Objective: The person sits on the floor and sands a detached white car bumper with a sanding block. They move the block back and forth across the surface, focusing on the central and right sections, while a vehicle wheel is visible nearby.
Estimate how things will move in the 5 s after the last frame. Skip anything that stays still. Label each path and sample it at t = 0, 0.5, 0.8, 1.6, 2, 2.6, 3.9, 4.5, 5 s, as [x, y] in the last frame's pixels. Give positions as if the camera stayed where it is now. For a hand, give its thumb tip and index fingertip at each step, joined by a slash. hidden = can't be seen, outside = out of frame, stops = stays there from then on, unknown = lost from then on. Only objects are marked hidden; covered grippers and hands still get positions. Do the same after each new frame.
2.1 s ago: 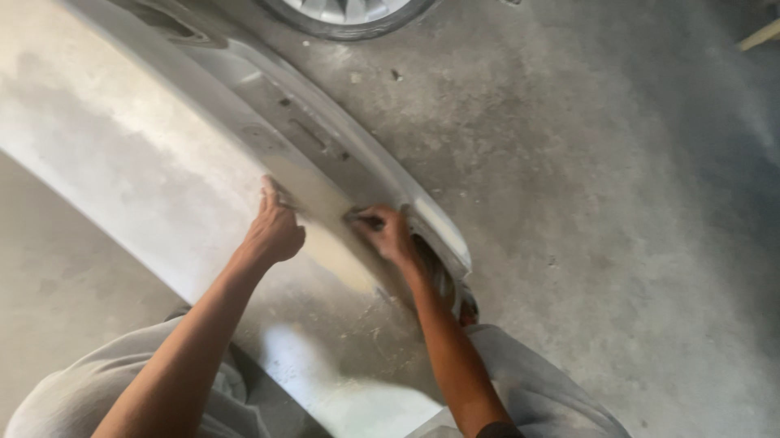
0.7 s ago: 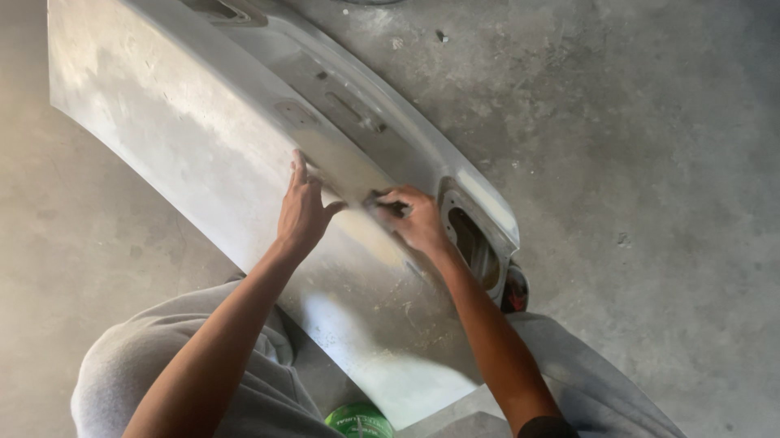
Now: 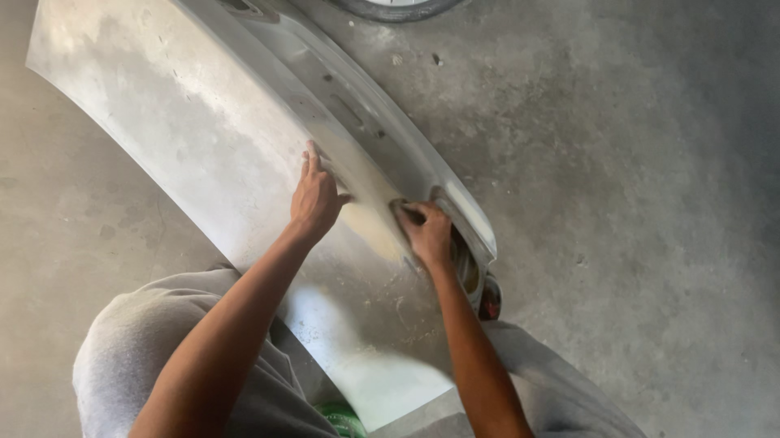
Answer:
small dark sanding block: [408, 214] [419, 230] [425, 238] [409, 245] [442, 254] [439, 240] [393, 198] [390, 195] [399, 187]
left hand: [350, 196]/[330, 197] [349, 197]/[326, 197] [348, 197]/[327, 197] [346, 196]/[325, 198] [346, 197]/[328, 198] [350, 196]/[334, 191] [352, 198]/[338, 196] [354, 195]/[335, 180] [349, 195]/[337, 191]
right hand: [397, 213]/[400, 208] [404, 228]/[409, 224] [410, 237]/[415, 232] [416, 251]/[420, 242] [431, 251]/[438, 246] [426, 239]/[432, 230] [391, 198]/[394, 193] [390, 194]/[394, 188] [394, 184]/[397, 182]

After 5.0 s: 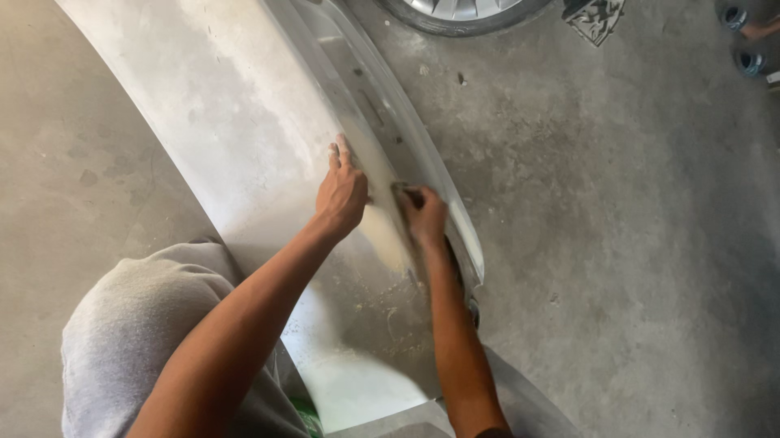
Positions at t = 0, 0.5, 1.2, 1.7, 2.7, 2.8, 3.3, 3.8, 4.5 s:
small dark sanding block: [407, 196] [400, 172] [371, 133] [378, 129] [373, 137] [371, 138] [390, 164] [417, 195] [417, 225]
left hand: [358, 194]/[347, 188] [359, 193]/[347, 187] [362, 200]/[350, 189] [361, 198]/[350, 190] [361, 200]/[351, 182] [362, 197]/[346, 169] [361, 200]/[353, 191] [348, 193]/[346, 186] [357, 200]/[346, 190]
right hand: [403, 192]/[406, 190] [387, 170]/[393, 166] [360, 127]/[366, 121] [358, 123]/[367, 119] [363, 135]/[369, 131] [362, 140]/[367, 135] [384, 164]/[389, 159] [404, 197]/[409, 191] [415, 227]/[418, 219]

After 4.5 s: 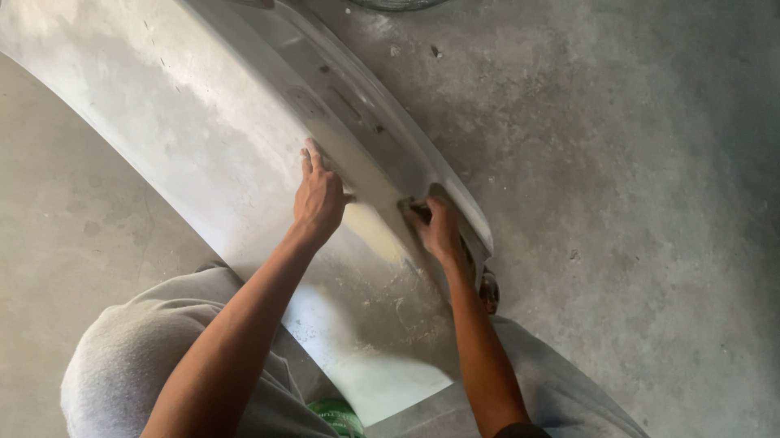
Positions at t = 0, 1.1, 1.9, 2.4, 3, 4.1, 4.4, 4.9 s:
small dark sanding block: [414, 211] [430, 256] [435, 245] [446, 244] [445, 235] [430, 250] [428, 251] [443, 240]
left hand: [347, 198]/[335, 190] [343, 197]/[325, 191] [342, 192]/[325, 186] [342, 194]/[327, 183] [344, 193]/[324, 169] [341, 193]/[327, 188] stops
right hand: [412, 213]/[415, 204] [426, 261]/[426, 249] [428, 246]/[436, 243] [430, 242]/[440, 240] [435, 240]/[441, 235] [423, 254]/[424, 241] [422, 255]/[423, 242] [433, 249]/[439, 240]

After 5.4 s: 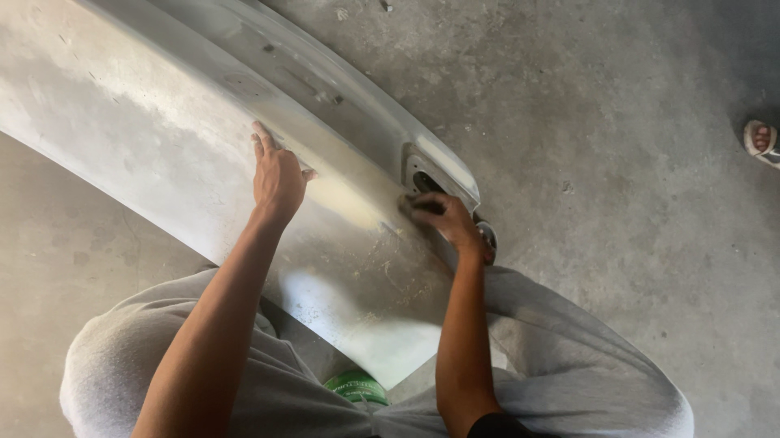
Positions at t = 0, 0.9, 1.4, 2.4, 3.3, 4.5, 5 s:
small dark sanding block: [418, 206] [379, 174] [356, 162] [301, 108] [285, 98] [306, 105] [285, 121]
left hand: [312, 175]/[288, 165] [313, 173]/[295, 178] [314, 173]/[297, 172] [320, 178]/[302, 169] [320, 180]/[303, 176] [320, 180]/[304, 170] [319, 181]/[298, 164]
right hand: [411, 213]/[414, 204] [371, 182]/[377, 173] [347, 169]/[350, 162] [281, 112]/[296, 96] [265, 102]/[274, 95] [287, 109]/[294, 101] [287, 128]/[288, 114]

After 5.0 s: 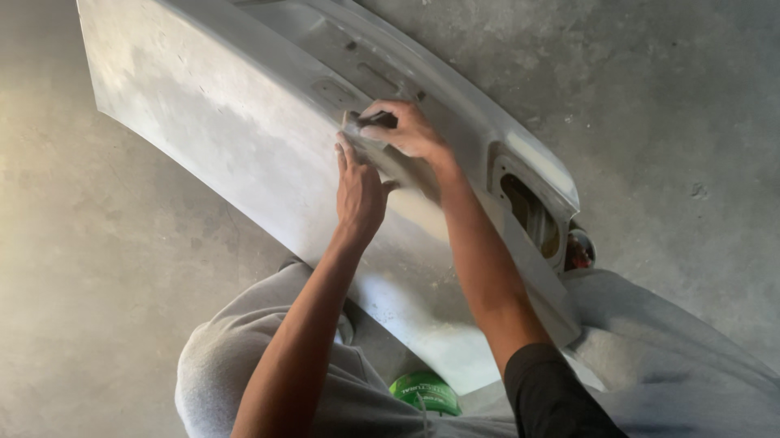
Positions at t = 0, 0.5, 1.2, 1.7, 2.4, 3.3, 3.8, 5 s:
small dark sanding block: [367, 122] [393, 124] [393, 142] [418, 153] [428, 181] [448, 201] [479, 197] [497, 209]
left hand: [397, 185]/[377, 166] [389, 187]/[371, 161] [383, 186]/[362, 169] [382, 184]/[363, 165] [379, 185]/[357, 168] [372, 184]/[349, 163] stops
right hand: [368, 129]/[370, 114] [385, 131]/[396, 115] [393, 153]/[400, 139] [415, 160]/[424, 145] [430, 190]/[432, 177] [449, 212]/[454, 196] [464, 212]/[471, 194] [485, 227]/[497, 194]

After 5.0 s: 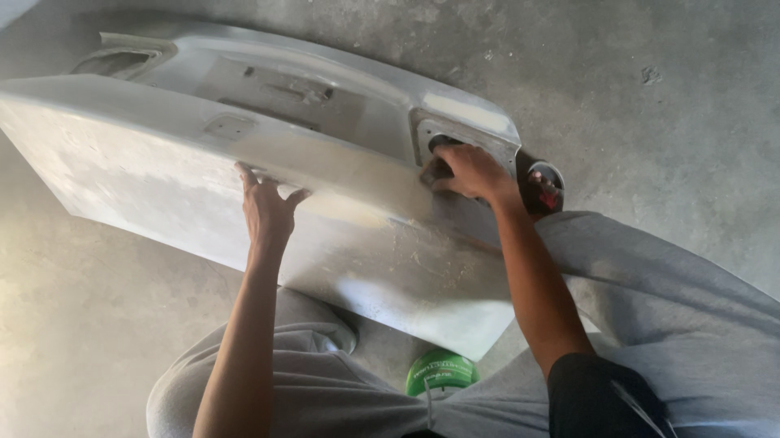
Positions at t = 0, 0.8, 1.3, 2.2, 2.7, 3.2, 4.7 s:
small dark sanding block: [435, 174] [423, 197] [419, 194] [465, 139] [458, 168] [421, 172] [428, 142]
left hand: [307, 193]/[280, 181] [308, 193]/[280, 181] [311, 192]/[284, 196] [395, 181]/[359, 112] [479, 221]/[460, 131] [446, 219]/[416, 132] [432, 173]/[416, 126]
right hand: [429, 196]/[431, 160] [415, 205]/[421, 172] [405, 190]/[424, 184] [456, 140]/[463, 106] [474, 155]/[472, 128] [432, 161]/[429, 141] [445, 143]/[448, 120]

